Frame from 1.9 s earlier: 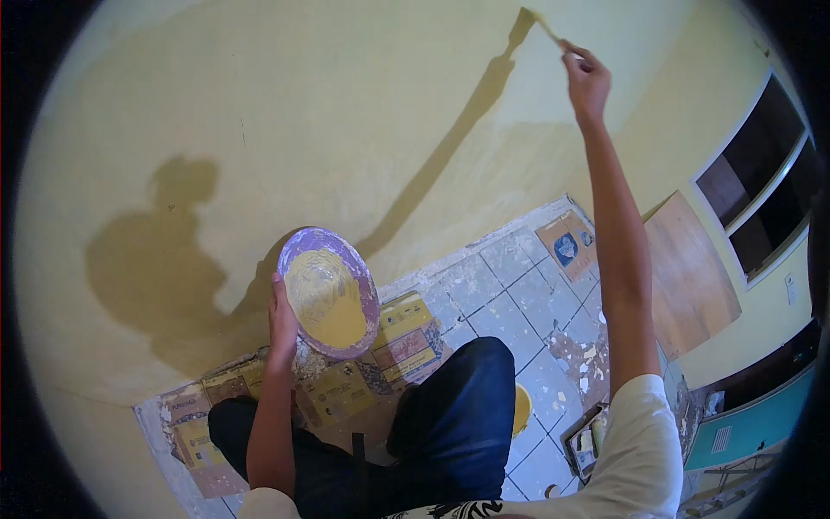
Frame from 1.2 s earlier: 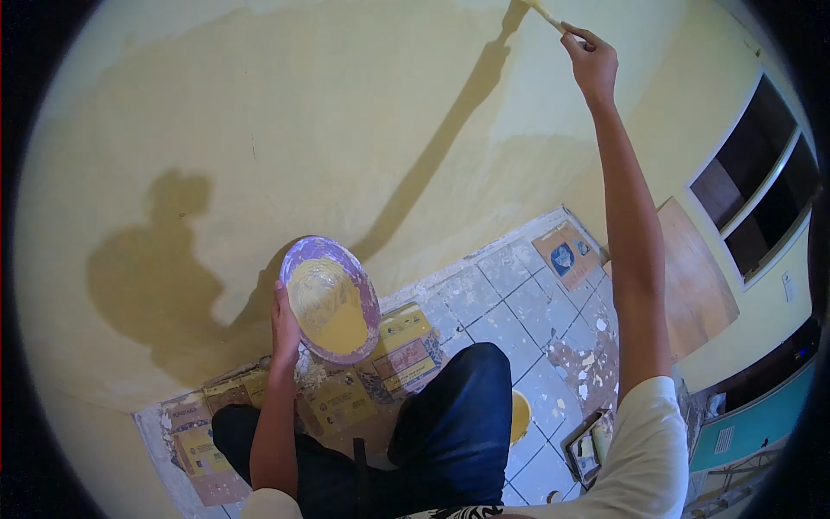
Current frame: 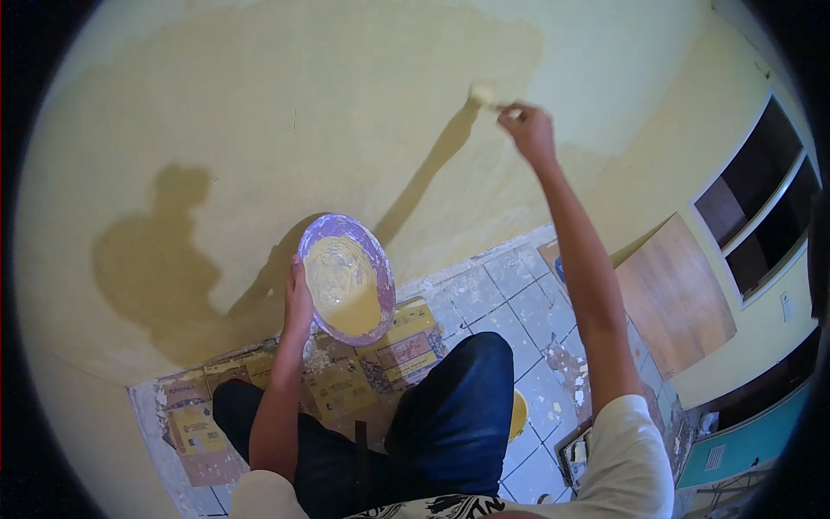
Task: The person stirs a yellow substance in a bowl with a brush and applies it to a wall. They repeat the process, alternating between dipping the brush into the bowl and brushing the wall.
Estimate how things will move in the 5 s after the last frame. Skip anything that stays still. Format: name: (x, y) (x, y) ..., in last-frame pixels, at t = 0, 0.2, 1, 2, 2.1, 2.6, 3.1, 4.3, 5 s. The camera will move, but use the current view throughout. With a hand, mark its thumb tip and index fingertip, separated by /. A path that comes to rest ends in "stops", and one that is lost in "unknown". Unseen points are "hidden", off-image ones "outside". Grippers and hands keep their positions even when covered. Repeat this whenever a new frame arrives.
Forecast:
purple paint bowl: (346, 279) (346, 279) (345, 281) (372, 259) (387, 235) (433, 232) (445, 236) (425, 229) (428, 238)
paintbrush with red-tipped handle: (494, 104) (469, 156) (471, 149) (474, 185) (498, 187) (530, 181) (503, 198) (493, 226) (496, 226)
left hand: (295, 259)/(307, 259) (293, 258)/(305, 256) (292, 259)/(304, 257) (325, 236)/(355, 242) (338, 213)/(369, 222) (383, 202)/(411, 215) (401, 207)/(408, 226) (387, 204)/(393, 211) (380, 215)/(389, 218)
right hand: (496, 118)/(503, 111) (475, 163)/(478, 156) (476, 158)/(481, 149) (486, 198)/(475, 190) (513, 191)/(501, 185) (544, 183)/(537, 183) (531, 185)/(517, 187) (518, 212)/(508, 212) (523, 216)/(514, 213)

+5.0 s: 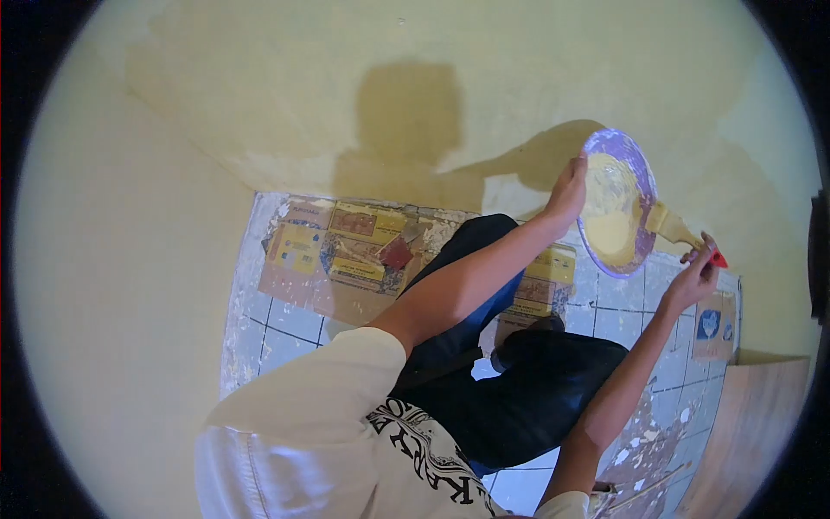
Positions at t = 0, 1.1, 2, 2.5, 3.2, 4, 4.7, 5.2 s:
purple paint bowl: (616, 202) (613, 216) (610, 211) (600, 195) (601, 197) (604, 199) (607, 206) (612, 198)
paintbrush with red-tipped handle: (682, 235) (642, 225) (653, 228) (660, 235) (657, 239) (655, 234) (661, 220) (660, 221)
left hand: (581, 152)/(589, 160) (600, 157)/(602, 170) (587, 154)/(595, 165) (571, 145)/(578, 149) unknown
right hand: (709, 245)/(704, 235) (659, 219)/(659, 217) (682, 226)/(674, 228) (683, 254)/(681, 247) (681, 265)/(681, 255) (682, 261)/(682, 250) (684, 256)/(677, 243) (669, 263)/(662, 242)

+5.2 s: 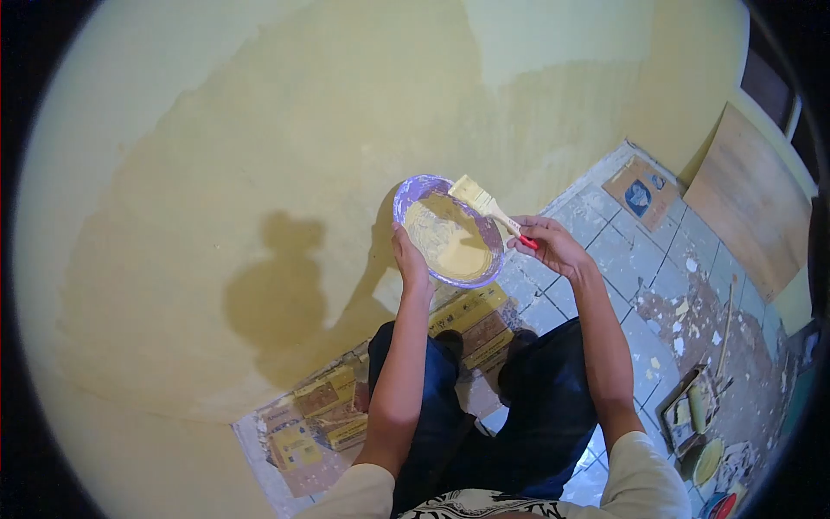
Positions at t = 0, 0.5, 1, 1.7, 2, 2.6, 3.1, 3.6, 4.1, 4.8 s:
paintbrush with red-tipped handle: (492, 210) (473, 217) (476, 203) outside (507, 63) (501, 88) outside (512, 73) (503, 43) (486, 95)
right hand: (524, 229)/(508, 221) (499, 238)/(492, 228) (498, 234)/(490, 211) (516, 4)/outside (534, 81)/(513, 64) (527, 100)/(508, 86) outside (529, 81)/(512, 66) (533, 42)/(512, 35) (510, 99)/(492, 92)

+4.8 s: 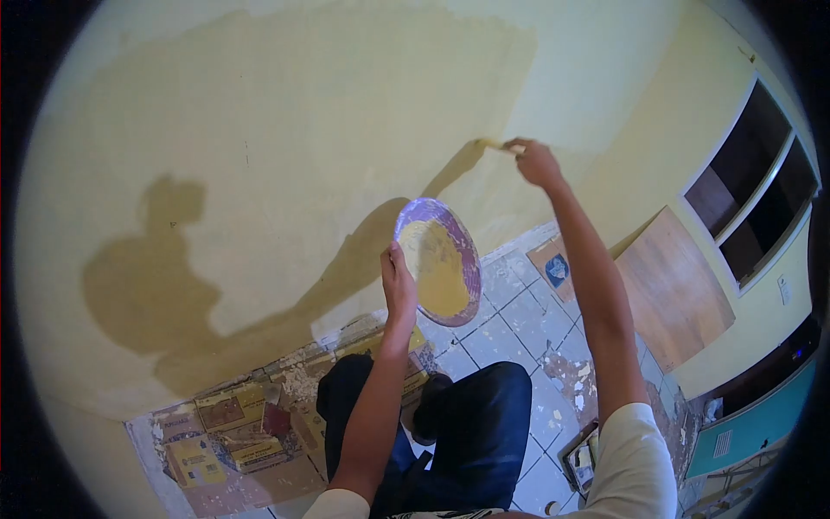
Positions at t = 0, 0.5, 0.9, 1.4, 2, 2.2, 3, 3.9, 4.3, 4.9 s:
paintbrush with red-tipped handle: (501, 147) (534, 100) (514, 153) (549, 81) (554, 96) (581, 70) (566, 80) (532, 137) (531, 118) (524, 79)
right hand: (521, 158)/(507, 146) (542, 123)/(539, 105) (535, 164)/(520, 151) (556, 104)/(554, 85) (571, 112)/(561, 96) (585, 97)/(580, 79) (584, 101)/(573, 82) (548, 154)/(535, 143) (539, 146)/(537, 124) (539, 108)/(531, 87)

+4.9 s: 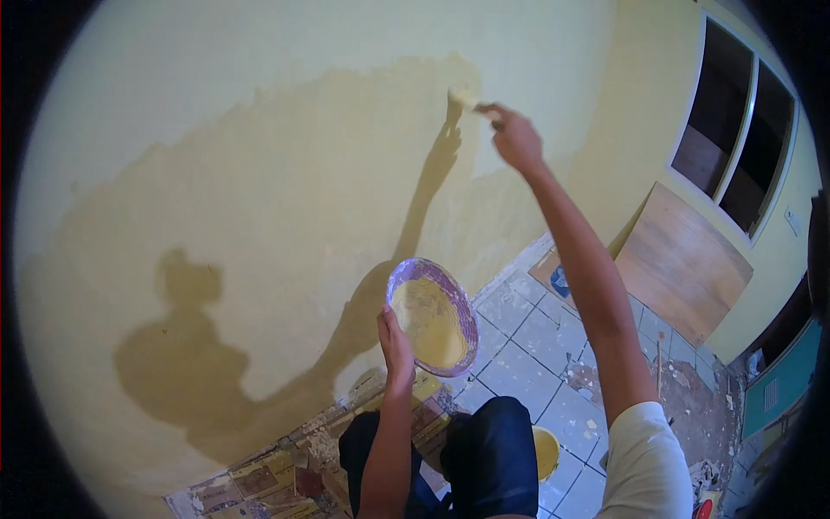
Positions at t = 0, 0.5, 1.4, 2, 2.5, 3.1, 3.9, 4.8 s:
paintbrush with red-tipped handle: (475, 106) (477, 258) (477, 309) (456, 355) (459, 331) (477, 326) (481, 316) (480, 326)
right hand: (497, 133)/(483, 112) (482, 273)/(481, 259) (488, 313)/(484, 304) (466, 355)/(457, 350) (471, 332)/(466, 325) (484, 317)/(489, 316) (492, 305)/(494, 308) (514, 329)/(506, 322)

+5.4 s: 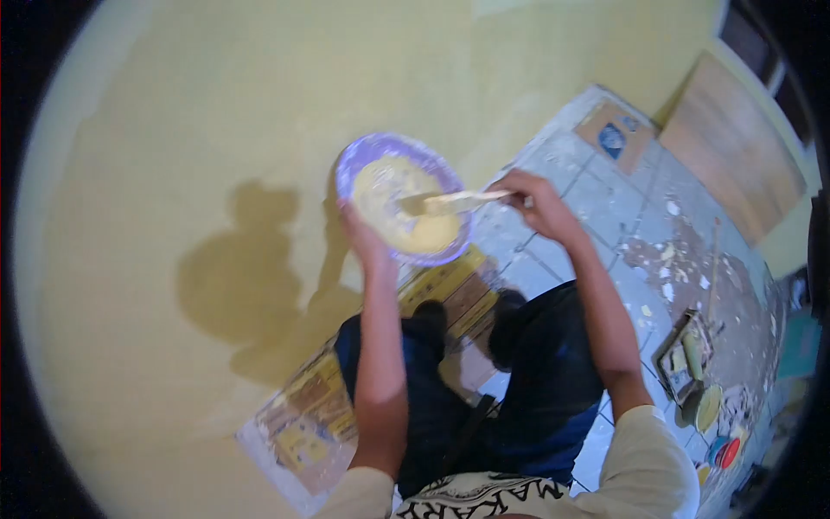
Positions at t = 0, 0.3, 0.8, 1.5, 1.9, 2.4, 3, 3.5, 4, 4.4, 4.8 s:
paintbrush with red-tipped handle: (467, 200) (471, 193) (475, 196) (471, 204) (473, 198) (472, 198) (471, 205) (471, 203) (472, 197) (479, 191) (473, 179)

